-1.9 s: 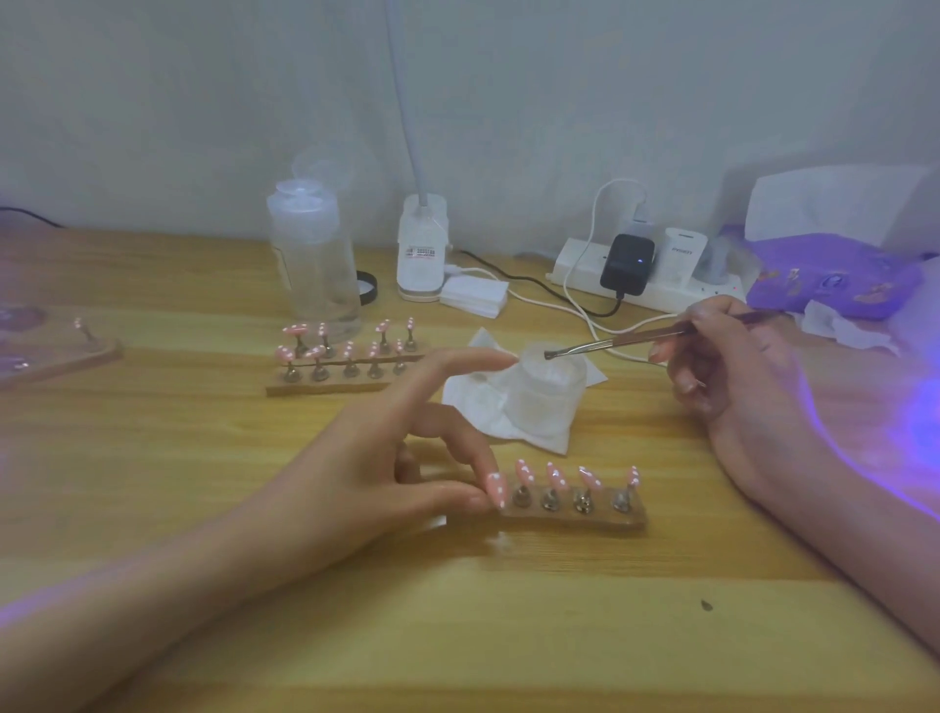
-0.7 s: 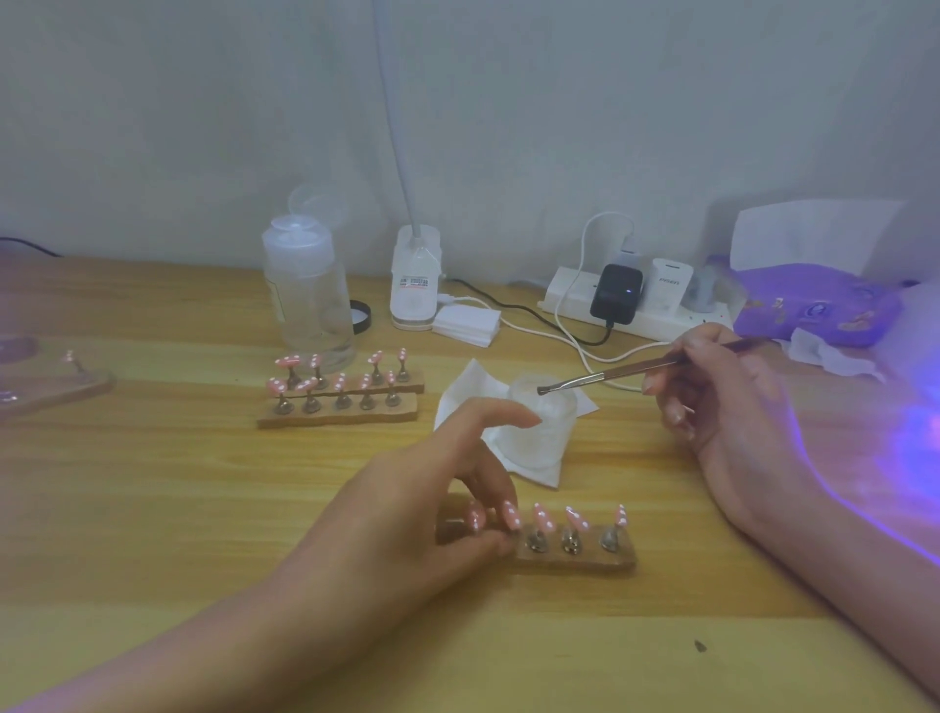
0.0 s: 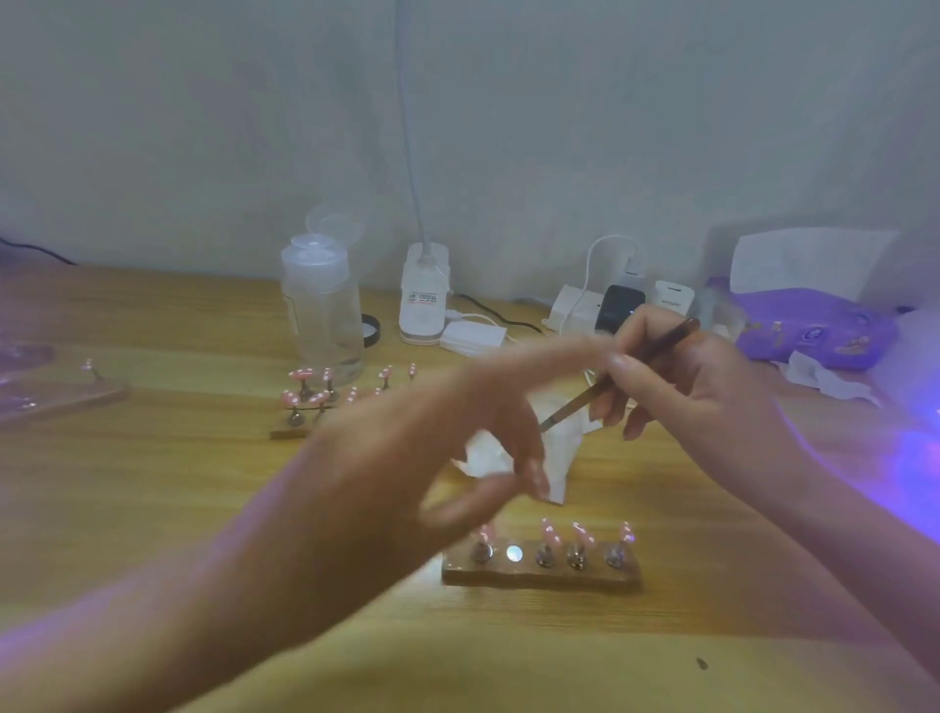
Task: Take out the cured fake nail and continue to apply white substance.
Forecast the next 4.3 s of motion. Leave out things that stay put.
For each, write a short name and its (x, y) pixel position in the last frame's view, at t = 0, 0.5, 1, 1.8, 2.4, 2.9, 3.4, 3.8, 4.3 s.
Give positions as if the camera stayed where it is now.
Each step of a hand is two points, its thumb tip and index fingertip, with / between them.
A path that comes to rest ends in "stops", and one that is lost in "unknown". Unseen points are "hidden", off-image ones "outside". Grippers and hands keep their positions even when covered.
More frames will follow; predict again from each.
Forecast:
thin brown nail brush: (614, 376) (652, 378) (648, 385) (639, 383) (637, 384) (636, 384) (635, 390) (638, 384) (636, 392)
pink dotted fake nail on metal stand: (535, 479) (513, 362) (511, 399) (519, 410) stops
left hand: (533, 463)/(600, 312) (519, 374)/(506, 283) (509, 401)/(501, 309) (506, 412)/(511, 325) (510, 408)/(512, 341) (510, 411)/(514, 347) (510, 415)/(519, 348) (516, 418)/(520, 349) (519, 420)/(515, 350)
right hand: (611, 359)/(611, 378) (677, 342)/(676, 368) (675, 357)/(673, 382) (669, 360)/(671, 384) (666, 353)/(672, 383) stops

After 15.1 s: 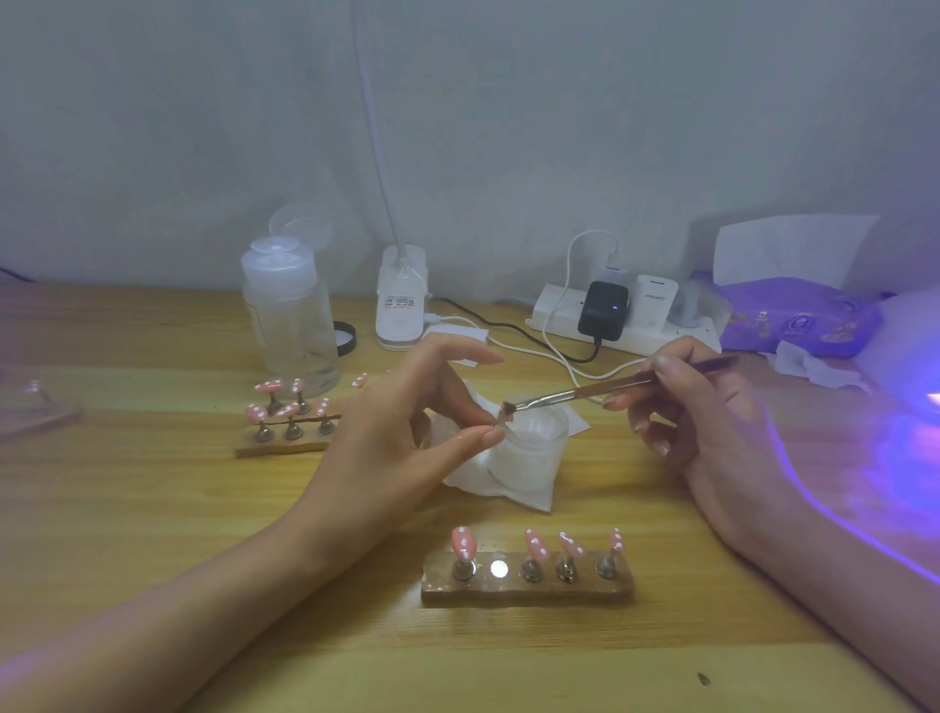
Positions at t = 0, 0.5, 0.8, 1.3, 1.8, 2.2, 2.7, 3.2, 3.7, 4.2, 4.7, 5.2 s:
thin brown nail brush: (623, 384) (624, 382) (622, 381) (620, 389) (622, 384) (631, 390) (679, 370) (707, 385) (680, 380) (681, 379) (680, 375) (685, 372)
pink dotted fake nail on metal stand: (504, 415) (503, 419) (501, 421) (504, 419) (503, 416) (502, 418) (501, 416) (497, 414) (479, 333) (513, 555) (510, 558) (480, 525)
left hand: (508, 419)/(500, 355) (501, 422)/(498, 355) (501, 429)/(502, 360) (506, 430)/(504, 361) (503, 425)/(498, 357) (502, 427)/(500, 358) (501, 426)/(499, 360) (500, 416)/(495, 355) (507, 354)/(479, 234) (529, 548)/(540, 446) (506, 559)/(535, 457) (547, 576)/(544, 460)
right hand: (651, 351)/(656, 380) (653, 349)/(659, 378) (654, 348)/(657, 376) (642, 354)/(652, 383) (658, 351)/(658, 378) (657, 359)/(660, 383) (713, 351)/(715, 359) (740, 368)/(749, 359) (725, 355)/(730, 354) (709, 351)/(718, 352) (708, 347)/(711, 344) (713, 344)/(713, 346)

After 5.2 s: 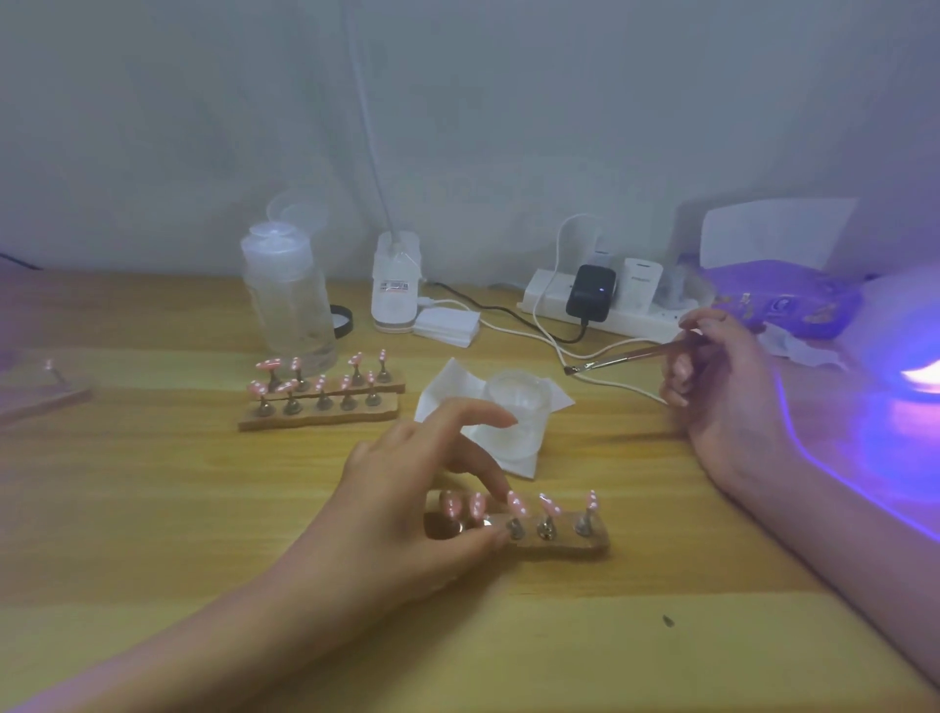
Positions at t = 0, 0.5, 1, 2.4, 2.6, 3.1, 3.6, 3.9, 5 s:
thin brown nail brush: (664, 348) (660, 349) (658, 350) (594, 333) (583, 343) (627, 334) (612, 354) (595, 358) (596, 360)
pink dotted fake nail on metal stand: (517, 515) (511, 501) (504, 488) (474, 346) (476, 352) (479, 382) (486, 388) stops
brown magnetic nail holder bar: (514, 534) (511, 520) (508, 512) (498, 512) stops
left hand: (526, 529)/(524, 425) (530, 533)/(519, 435) (513, 508)/(496, 444) (482, 354)/(457, 231) (473, 358)/(462, 259) (480, 380)/(461, 284) (481, 389)/(470, 311) (478, 388)/(474, 311) (481, 392)/(482, 318)
right hand: (691, 322)/(690, 323) (688, 320)/(685, 323) (687, 320)/(682, 322) (588, 292)/(613, 320) (569, 313)/(591, 337) (658, 291)/(667, 317) (650, 324)/(652, 349) (635, 325)/(634, 353) (636, 322)/(641, 356)

